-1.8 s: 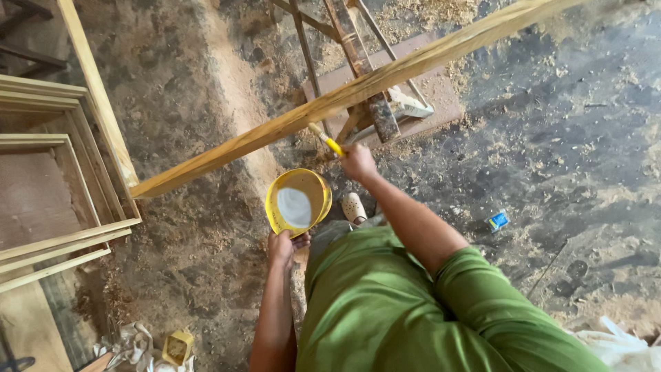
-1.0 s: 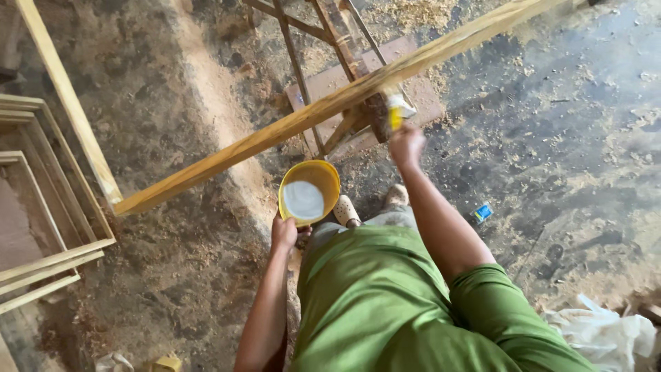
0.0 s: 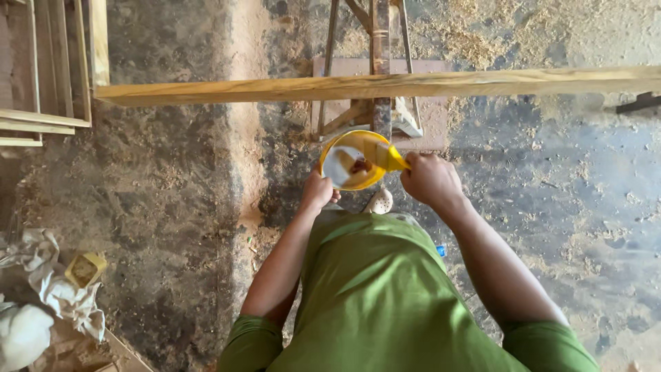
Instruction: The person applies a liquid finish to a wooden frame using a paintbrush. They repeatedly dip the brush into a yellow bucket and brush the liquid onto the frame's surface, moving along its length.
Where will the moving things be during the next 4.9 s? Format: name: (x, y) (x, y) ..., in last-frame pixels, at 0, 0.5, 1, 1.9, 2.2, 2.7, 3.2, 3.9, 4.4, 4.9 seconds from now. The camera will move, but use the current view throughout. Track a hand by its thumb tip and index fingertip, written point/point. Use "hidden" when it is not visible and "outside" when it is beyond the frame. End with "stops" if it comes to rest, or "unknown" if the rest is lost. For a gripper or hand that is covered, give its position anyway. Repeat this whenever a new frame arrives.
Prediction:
small yellow bucket: (354, 160) (339, 152) (312, 155) (340, 160) (375, 151) (390, 164) (408, 162) (414, 157) (421, 160) (445, 162)
yellow-handled paintbrush: (390, 158) (403, 123) (436, 118) (407, 119) (564, 125) (499, 117) (476, 113) (523, 98) (484, 111) (542, 111)
left hand: (326, 179)/(331, 167) (316, 178)/(325, 168) (290, 172)/(297, 169) (315, 178)/(325, 174) (354, 174)/(364, 173) (372, 187)/(380, 186) (389, 182)/(396, 182) (385, 172)/(393, 157) (395, 174)/(403, 161) (428, 184)/(434, 183)
right hand: (409, 171)/(410, 167) (408, 143)/(411, 134) (426, 133)/(422, 137) (418, 136)/(419, 134) (537, 137)/(535, 135) (499, 132)/(498, 132) (485, 133)/(484, 132) (529, 116)/(527, 113) (495, 131)/(497, 123) (540, 134)/(537, 134)

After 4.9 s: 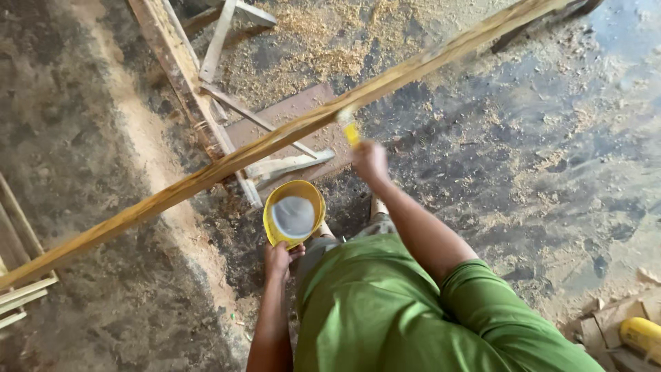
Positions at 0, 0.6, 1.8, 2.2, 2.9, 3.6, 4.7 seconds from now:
small yellow bucket: (294, 214) (316, 210) (327, 202) (355, 184) (431, 141) (443, 138) (439, 132)
yellow-handled paintbrush: (351, 132) (384, 118) (435, 98) (461, 83) (517, 107) (491, 115) (499, 121)
left hand: (286, 242)/(293, 236) (311, 238)/(316, 231) (312, 229)/(316, 218) (342, 210)/(345, 199) (415, 167)/(408, 151) (419, 162)/(405, 142) (412, 157)/(409, 140)
right hand: (360, 152)/(360, 152) (398, 133)/(397, 134) (438, 113)/(438, 110) (467, 101)/(465, 94) (547, 112)/(531, 101) (501, 119)/(506, 111) (516, 136)/(514, 122)

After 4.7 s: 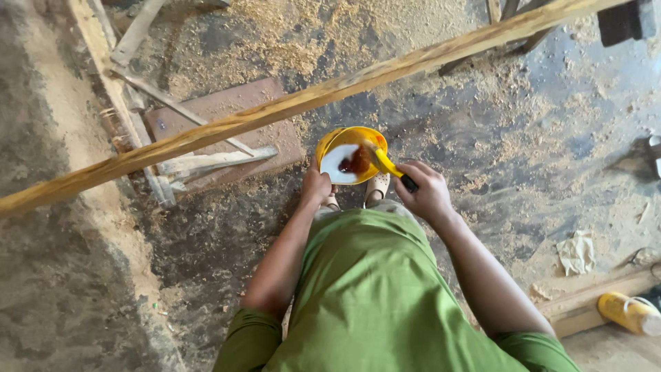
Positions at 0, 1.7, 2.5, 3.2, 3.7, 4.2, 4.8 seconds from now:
small yellow bucket: (351, 156) (332, 162) (320, 189) (336, 185) (368, 164) (410, 142) (428, 132)
yellow-handled paintbrush: (385, 164) (453, 86) (479, 87) (518, 65) (439, 93) (482, 82) (569, 48)
left hand: (323, 177)/(324, 159) (322, 191)/(330, 187) (306, 215)/(309, 203) (320, 208)/(322, 196) (355, 190)/(359, 181) (401, 168)/(408, 167) (419, 156)/(426, 154)
right hand: (397, 181)/(398, 167) (446, 103)/(451, 98) (467, 107)/(468, 102) (507, 87)/(508, 85) (448, 114)/(448, 105) (490, 98)/(493, 86) (567, 72)/(565, 73)

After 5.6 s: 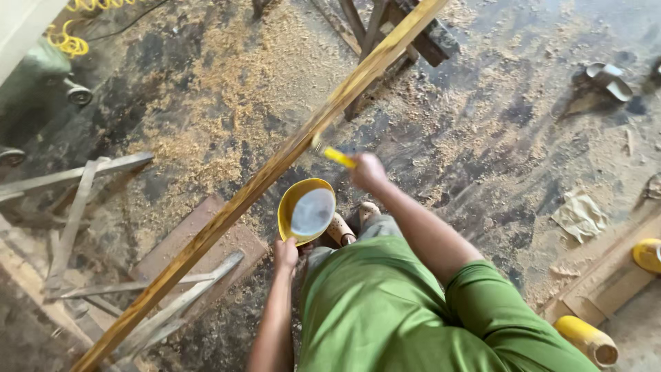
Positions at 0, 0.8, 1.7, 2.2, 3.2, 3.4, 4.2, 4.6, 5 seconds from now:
small yellow bucket: (307, 211) (342, 195) (373, 170) (356, 170) (361, 161) (369, 158) (383, 159) (383, 160) (392, 142)
yellow-handled paintbrush: (336, 156) (384, 110) (399, 152) (405, 147) (483, 12) (404, 92) (391, 83) (468, 29) (414, 71)
left hand: (296, 236)/(300, 227) (338, 223)/(348, 221) (356, 199)/(348, 187) (340, 200)/(333, 182) (357, 189)/(363, 183) (365, 186)/(374, 181) (379, 187)/(386, 182) (377, 186)/(383, 182) (382, 166)/(388, 162)
right hand: (352, 156)/(350, 152) (404, 124)/(397, 118) (418, 151)/(416, 150) (422, 154)/(422, 146) (488, 33)/(483, 26) (427, 102)/(415, 93) (418, 91)/(403, 82) (475, 48)/(473, 40) (437, 83)/(426, 74)

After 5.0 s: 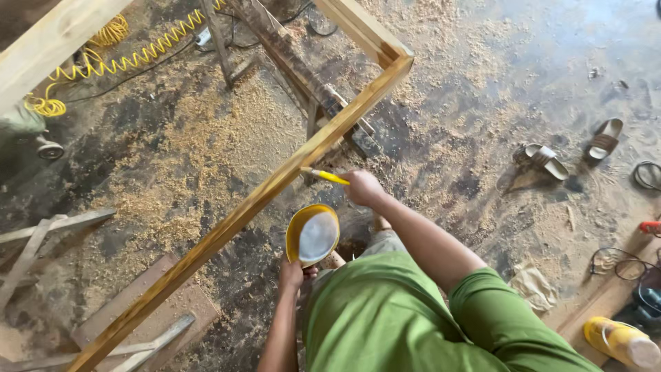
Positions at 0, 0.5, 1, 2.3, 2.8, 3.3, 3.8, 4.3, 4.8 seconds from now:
small yellow bucket: (312, 235) (330, 212) (350, 194) (345, 211) (337, 225) (335, 222) (331, 244) stops
yellow-handled paintbrush: (327, 176) (442, 86) (410, 100) (371, 133) (388, 120) (428, 81) (445, 75) (361, 154) (386, 118)
left hand: (301, 258)/(307, 254) (325, 237)/(336, 235) (347, 220)/(355, 216) (342, 236)/(348, 232) (333, 254)/(340, 248) (332, 250)/(336, 242) (329, 273)/(337, 267) stops
right hand: (347, 188)/(338, 178) (439, 96)/(442, 89) (423, 116)/(419, 107) (390, 141)/(388, 139) (403, 135)/(399, 124) (434, 94)/(434, 91) (448, 98)/(444, 99) (391, 156)/(387, 156) (409, 122)/(404, 122)

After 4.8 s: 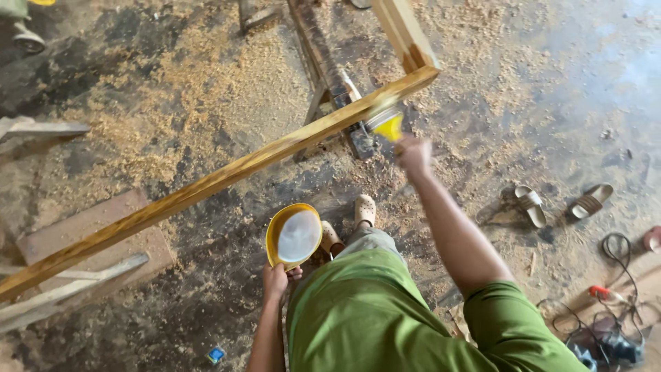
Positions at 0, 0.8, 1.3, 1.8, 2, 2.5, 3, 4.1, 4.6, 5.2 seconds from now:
small yellow bucket: (293, 235) (289, 245) (298, 235) (302, 243) (297, 250) (296, 249) (359, 199) (500, 48) (485, 9) outside
yellow-handled paintbrush: (389, 127) (311, 170) (380, 130) (361, 144) (381, 141) (299, 165) (461, 104) outside outside outside
left hand: (283, 263)/(291, 259) (281, 276)/(285, 265) (288, 266)/(293, 255) (292, 272)/(291, 256) (288, 281)/(284, 263) (289, 277)/(295, 272) (344, 219)/(351, 216) (485, 77)/(476, 62) (477, 43)/(462, 33) (469, 3)/(438, 13)
right hand: (411, 139)/(405, 137) (327, 182)/(329, 167) (389, 147)/(390, 135) (371, 158)/(371, 150) (363, 161)/(366, 158) (318, 178)/(317, 168) (461, 120)/(462, 115) outside outside outside

